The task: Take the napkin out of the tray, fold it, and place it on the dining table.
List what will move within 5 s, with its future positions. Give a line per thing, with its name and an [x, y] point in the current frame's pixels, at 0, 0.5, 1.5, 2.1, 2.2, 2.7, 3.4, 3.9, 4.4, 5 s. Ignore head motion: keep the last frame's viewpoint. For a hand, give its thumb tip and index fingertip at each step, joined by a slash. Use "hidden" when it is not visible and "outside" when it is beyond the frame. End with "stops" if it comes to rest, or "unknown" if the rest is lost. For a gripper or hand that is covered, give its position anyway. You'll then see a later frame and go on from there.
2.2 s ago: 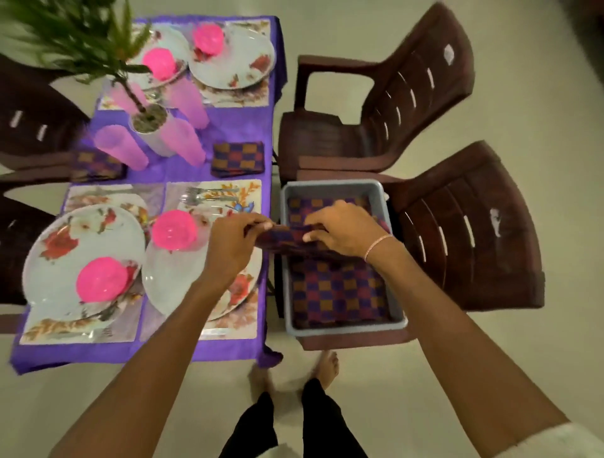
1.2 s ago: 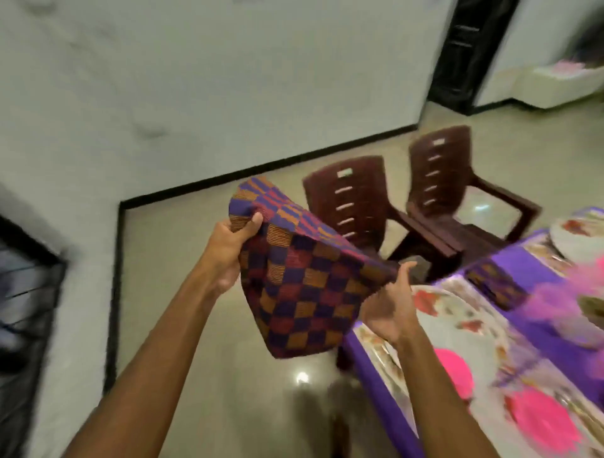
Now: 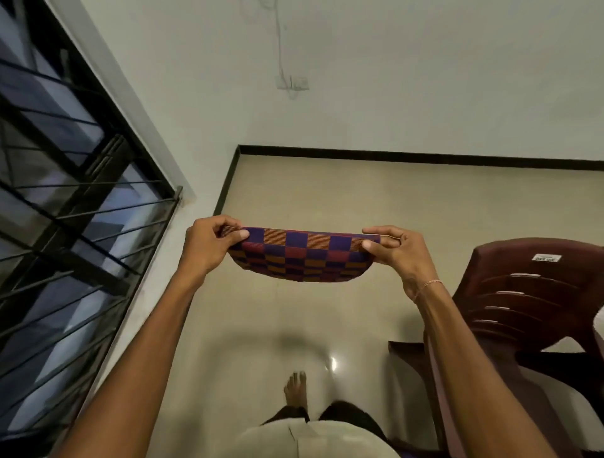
purple and orange checkered napkin: [302, 253] [324, 180] [309, 167] [270, 153] [269, 156] [259, 191] [258, 181] [274, 190] [367, 165] [579, 164]
left hand: [245, 232]/[244, 227] [266, 157]/[266, 158] [294, 137]/[296, 133] [227, 121]/[240, 131] [244, 140]/[249, 145] [251, 184]/[241, 170] [211, 172]/[218, 158] [244, 166]/[250, 172] [350, 136]/[348, 143] [595, 140]/[578, 152]
right hand: [364, 244]/[366, 235] [381, 162]/[384, 159] [324, 139]/[320, 125] [296, 149]/[295, 144] [292, 152]/[290, 146] [275, 173]/[271, 169] [282, 153]/[278, 152] [291, 150]/[290, 164] [388, 147]/[381, 159] outside/[601, 182]

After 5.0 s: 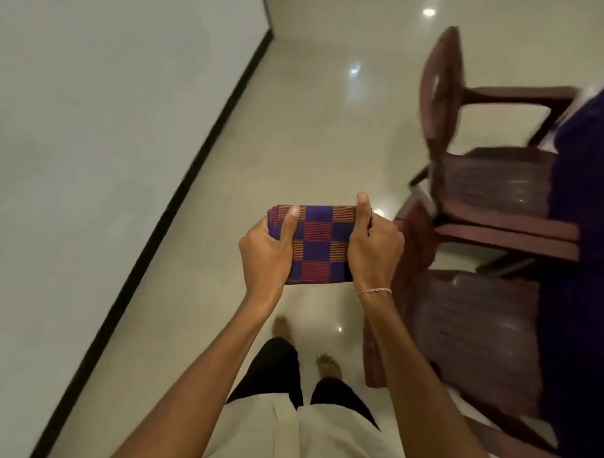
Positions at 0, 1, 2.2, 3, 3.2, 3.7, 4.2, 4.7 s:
purple and orange checkered napkin: [317, 244] [477, 37] outside outside outside outside outside outside
left hand: [291, 208]/[295, 226] outside outside outside outside outside outside outside
right hand: [364, 196]/[354, 237] [530, 15]/[504, 24] outside outside outside outside outside outside

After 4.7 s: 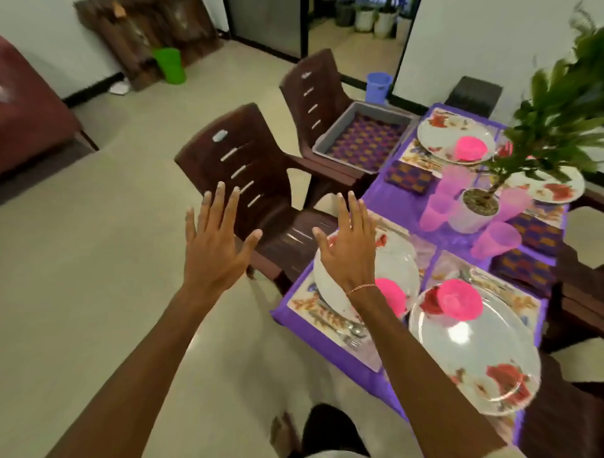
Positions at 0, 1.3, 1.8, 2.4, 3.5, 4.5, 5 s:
purple and orange checkered napkin: [364, 144] [364, 144] [364, 144] [364, 144] [366, 136] [352, 75] [344, 57]
left hand: [257, 229]/[232, 191] [263, 87]/[272, 67] [266, 67]/[282, 55] [319, 100]/[335, 100] [345, 139]/[350, 141] [363, 77]/[361, 81] [369, 40]/[355, 45]
right hand: [319, 227]/[343, 197] [277, 100]/[303, 93] [277, 89]/[295, 94] [324, 118]/[331, 128] [348, 151]/[349, 154] [365, 63]/[368, 59] [347, 59]/[352, 60]

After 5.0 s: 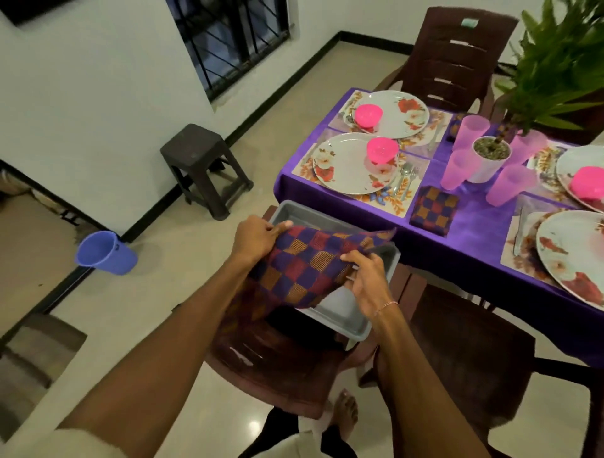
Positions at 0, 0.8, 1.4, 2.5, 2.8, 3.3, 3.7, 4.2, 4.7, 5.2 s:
purple and orange checkered napkin: [297, 267] [284, 247] [227, 241] [190, 237] [154, 226] [95, 230] [101, 234] [125, 203] [154, 235] [122, 224]
left hand: [291, 219]/[274, 246] [226, 201]/[234, 198] [206, 199]/[210, 192] [149, 194]/[171, 203] [103, 190]/[94, 192] [44, 186]/outside [42, 190]/[18, 191] [71, 198]/[63, 202] [109, 203]/[110, 187] [46, 202]/[27, 170]
right hand: [339, 257]/[338, 250] [297, 211]/[292, 203] [235, 237]/[246, 228] [233, 178]/[234, 172] [198, 170]/[191, 168] [135, 179]/[134, 162] [127, 212]/[76, 191] [123, 194]/[121, 165] [132, 186]/[130, 174] [148, 171]/[153, 163]

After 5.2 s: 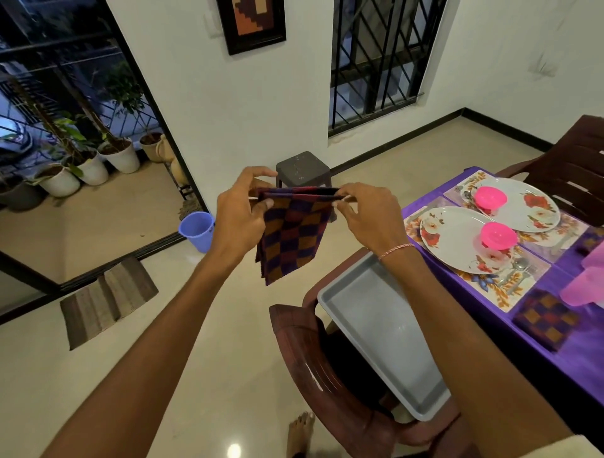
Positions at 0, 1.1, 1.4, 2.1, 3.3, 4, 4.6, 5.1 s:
purple and orange checkered napkin: [293, 229] [305, 246] [300, 240] [280, 244] [327, 269] [543, 382] outside outside
left hand: [268, 199]/[271, 175] [285, 224]/[288, 220] [278, 229]/[274, 212] [250, 211]/[261, 210] [319, 245]/[320, 250] [546, 343]/[547, 354] outside/[588, 354] [592, 377]/[595, 352]
right hand: [336, 199]/[337, 193] [334, 235]/[336, 226] [328, 233]/[328, 219] [298, 227]/[303, 214] [363, 235]/[359, 247] [565, 371]/[573, 370] outside outside

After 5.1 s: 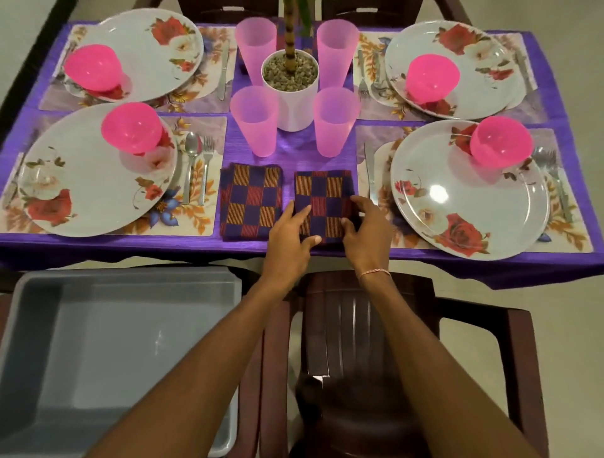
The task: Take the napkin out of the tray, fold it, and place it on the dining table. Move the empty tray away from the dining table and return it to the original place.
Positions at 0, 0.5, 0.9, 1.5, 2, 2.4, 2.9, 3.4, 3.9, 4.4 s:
left hand: [317, 237]/[306, 202] [313, 232]/[312, 203] [254, 283]/[247, 248] outside outside outside outside outside [135, 299]/[174, 287] [191, 294]/[220, 267]
right hand: [346, 218]/[353, 197] [324, 228]/[327, 201] [299, 257]/[303, 236] [9, 427]/[42, 365] outside outside outside outside outside outside

